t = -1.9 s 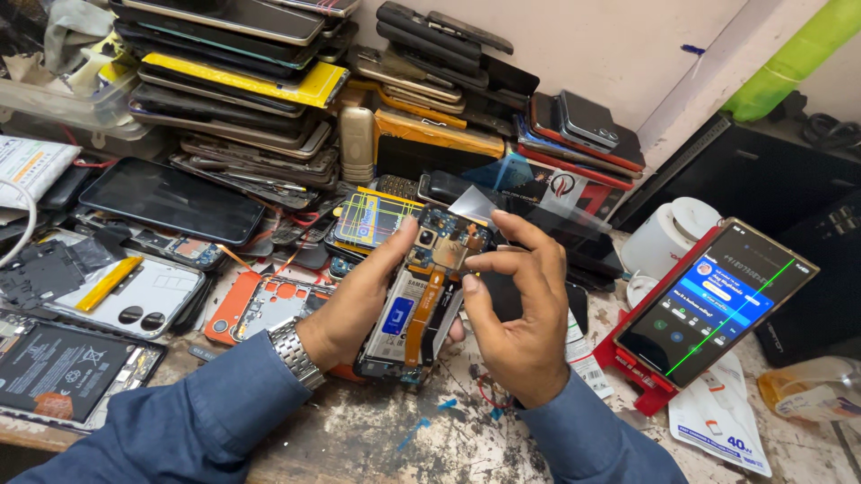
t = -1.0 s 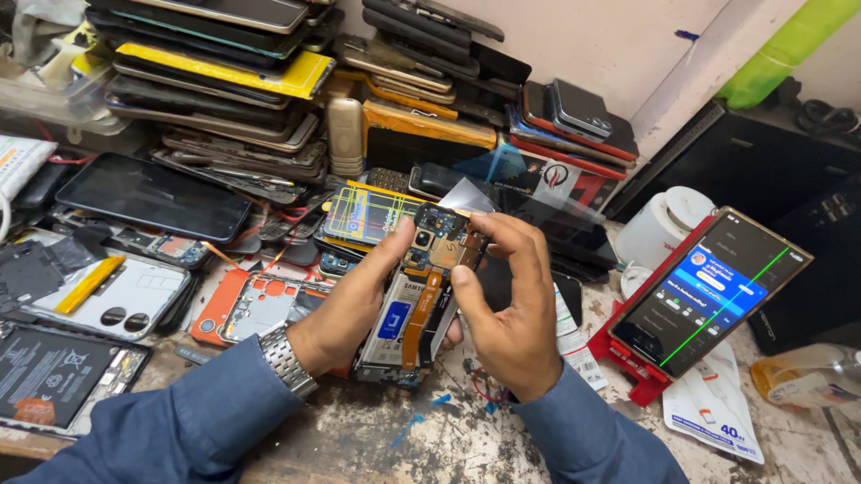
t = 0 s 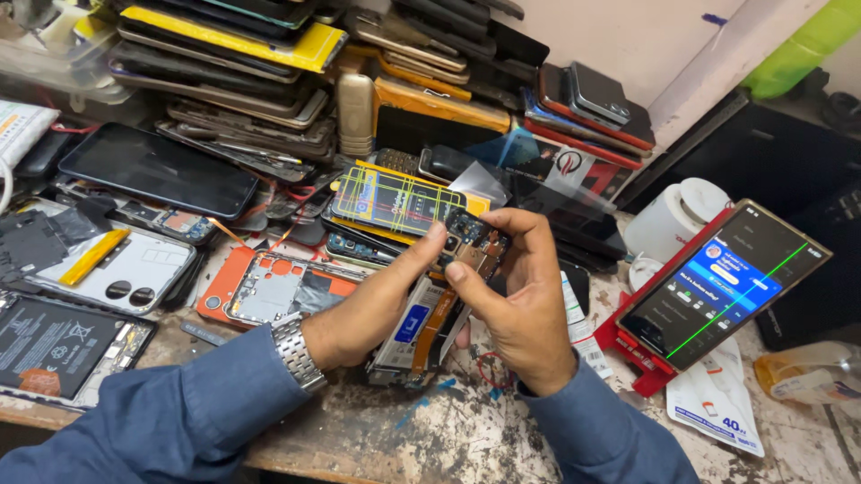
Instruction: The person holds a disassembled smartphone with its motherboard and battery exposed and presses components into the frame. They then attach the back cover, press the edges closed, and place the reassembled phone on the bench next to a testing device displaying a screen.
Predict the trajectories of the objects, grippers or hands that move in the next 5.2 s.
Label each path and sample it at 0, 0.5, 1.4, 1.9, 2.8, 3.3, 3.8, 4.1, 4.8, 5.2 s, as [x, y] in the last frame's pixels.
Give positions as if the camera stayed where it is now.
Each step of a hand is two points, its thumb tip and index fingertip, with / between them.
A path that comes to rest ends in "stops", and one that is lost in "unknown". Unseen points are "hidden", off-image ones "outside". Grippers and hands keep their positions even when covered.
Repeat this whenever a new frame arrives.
disassembled smartphone: [435, 298] [434, 293] [454, 265] [441, 243] [443, 233] stops
left hand: [435, 230]/[484, 269] [427, 217]/[488, 258] [440, 229]/[497, 263] [436, 235]/[466, 241] [459, 267]/[445, 185] [472, 281]/[436, 176] [474, 283]/[431, 169] stops
right hand: [453, 266]/[487, 217] [459, 263]/[485, 211] [529, 220]/[538, 194] [488, 245]/[496, 199] [486, 253]/[482, 210] [484, 248]/[487, 221] [487, 249]/[491, 227] stops

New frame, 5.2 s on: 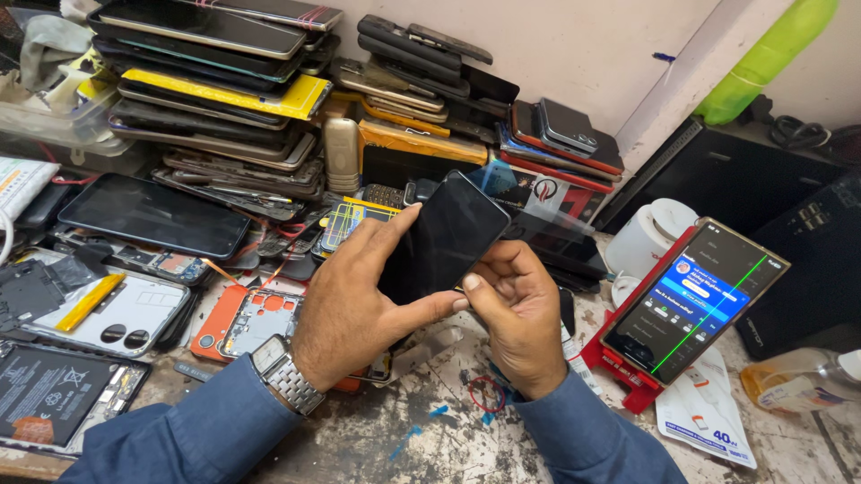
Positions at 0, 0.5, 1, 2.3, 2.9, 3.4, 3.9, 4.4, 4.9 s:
disassembled smartphone: [429, 255] [430, 254] [436, 255] [447, 245] [373, 248] [320, 347] [270, 331] stops
blue smartphone with textured back: [153, 216] [153, 216] [153, 216] [153, 216] [153, 216] [153, 216] [172, 216] [147, 206] [217, 266]
left hand: [462, 308]/[412, 203] [459, 307]/[413, 204] [463, 306]/[418, 207] [470, 309]/[421, 206] [393, 305]/[372, 192] [291, 380]/[330, 295] [126, 241]/[169, 188] [95, 213]/[132, 173] [167, 288]/[232, 231]
right hand: [473, 278]/[475, 254] [475, 280]/[476, 255] [481, 278]/[485, 249] [497, 272]/[504, 255] [504, 253]/[496, 232] [505, 242]/[502, 220] [498, 248]/[495, 224] [500, 246]/[494, 223] [483, 252]/[476, 236]

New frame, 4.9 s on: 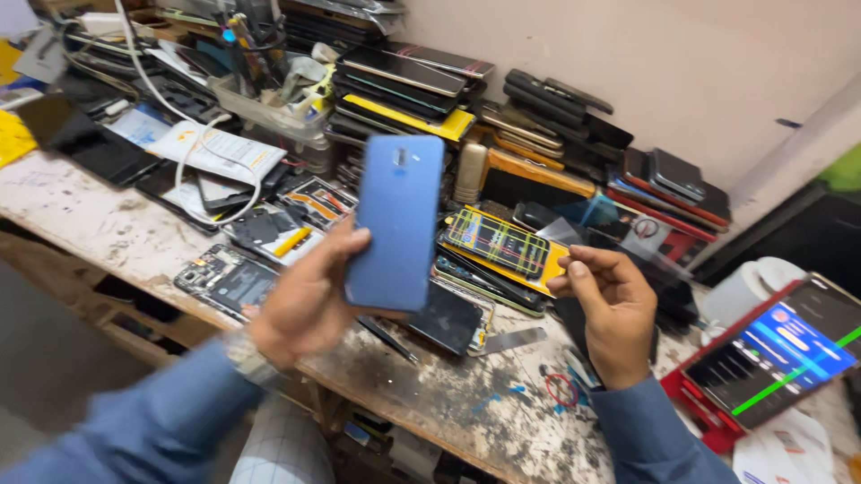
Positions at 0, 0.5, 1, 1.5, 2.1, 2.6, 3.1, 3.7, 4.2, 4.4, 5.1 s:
blue smartphone with textured back: [396, 223] [554, 247] [544, 256] [538, 271] [550, 292] [553, 289] [564, 288] [566, 291] [562, 288] [562, 287] [553, 278]
left hand: [360, 233]/[400, 207] [520, 216]/[578, 243] [515, 235]/[568, 255] [505, 237]/[576, 263] [512, 250]/[565, 278] [514, 247]/[569, 271] [532, 254]/[595, 281] [538, 274]/[577, 293] [542, 268]/[577, 285] [542, 265]/[576, 286] [524, 250]/[569, 271]
right hand: [579, 267]/[574, 253] [586, 326]/[593, 304] [510, 337]/[537, 282] [538, 317]/[589, 266] [529, 333]/[586, 280] [557, 321]/[598, 279] [591, 299]/[611, 259] [588, 294]/[597, 255] [582, 292]/[586, 256] [581, 294]/[582, 259] [568, 295]/[585, 255]

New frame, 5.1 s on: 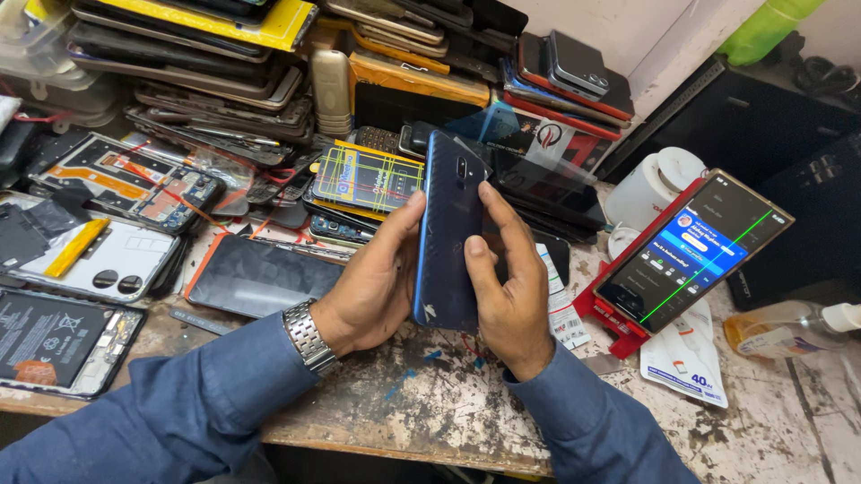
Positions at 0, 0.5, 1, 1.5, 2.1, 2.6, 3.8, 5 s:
blue smartphone with textured back: [452, 230] [440, 227] [446, 235] [446, 254] [423, 255] [421, 256] [430, 279] [433, 274]
left hand: [414, 196]/[470, 209] [401, 191]/[472, 213] [402, 192]/[462, 210] [417, 208]/[459, 215] [424, 207]/[473, 247] [413, 203]/[481, 262] [403, 228]/[487, 270] [424, 212]/[441, 225]
right hand: [473, 240]/[486, 187] [468, 246]/[493, 181] [492, 252]/[513, 177] [471, 273]/[505, 195] [462, 272]/[486, 198] [441, 276]/[480, 198] [499, 244]/[512, 219] [481, 262]/[489, 182]

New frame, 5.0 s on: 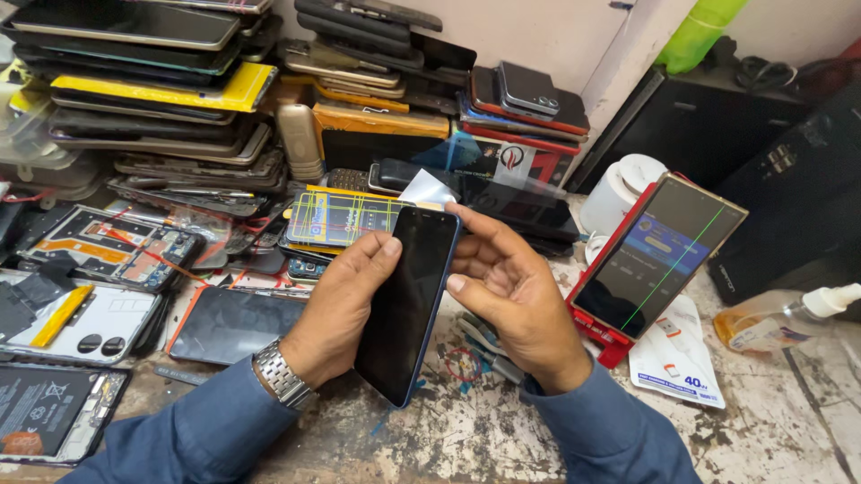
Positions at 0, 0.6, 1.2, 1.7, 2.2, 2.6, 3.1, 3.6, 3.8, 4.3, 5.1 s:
blue smartphone with textured back: [408, 304] [405, 301] [406, 301] [409, 297] [409, 297] [402, 298] [405, 296] [404, 296] [404, 295] [408, 296] [425, 274]
left hand: [393, 245]/[413, 255] [391, 244]/[407, 252] [389, 243]/[405, 248] [391, 240]/[405, 246] [391, 240]/[405, 245] [386, 243]/[403, 244] [386, 242]/[403, 246] [386, 242]/[403, 243] [387, 243]/[402, 244] [390, 243]/[404, 242] [397, 235]/[402, 236]
right hand: [450, 287]/[450, 209] [450, 293]/[447, 212] [451, 290]/[450, 210] [452, 285]/[451, 206] [454, 287]/[449, 207] [451, 291]/[451, 209] [453, 289]/[449, 209] [452, 290]/[448, 209] [451, 292]/[448, 212] [451, 291]/[451, 211] [454, 273]/[456, 228]

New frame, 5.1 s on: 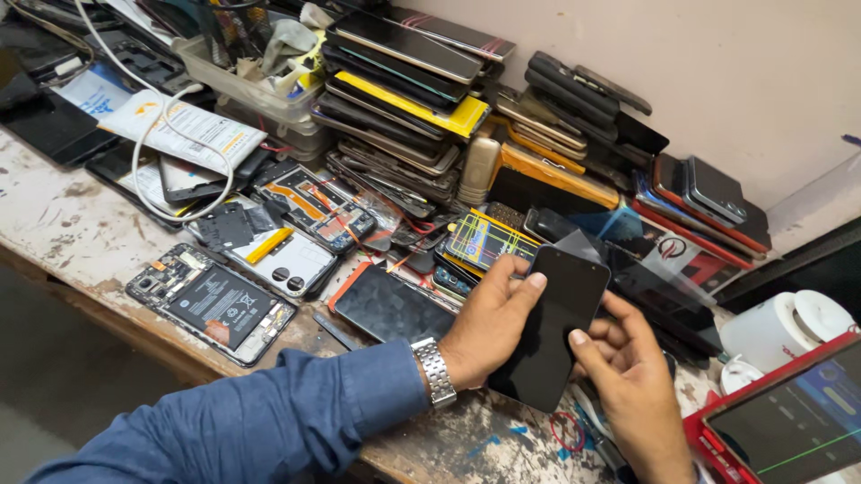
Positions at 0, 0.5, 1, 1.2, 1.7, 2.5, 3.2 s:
blue smartphone with textured back: [549, 327] [552, 324] [544, 335] [539, 339] [536, 348] [538, 355] [505, 380]
left hand: [539, 281]/[539, 283] [543, 276]/[545, 273] [547, 285]/[543, 274] [549, 288]/[543, 273] [553, 294]/[543, 272] [554, 279]/[547, 259] [452, 188]/[461, 187]
right hand: [578, 337]/[592, 294] [578, 338]/[584, 314] [577, 338]/[575, 319] [574, 340]/[571, 320] [572, 341]/[567, 323] [576, 353]/[572, 334] [520, 364]/[523, 343]

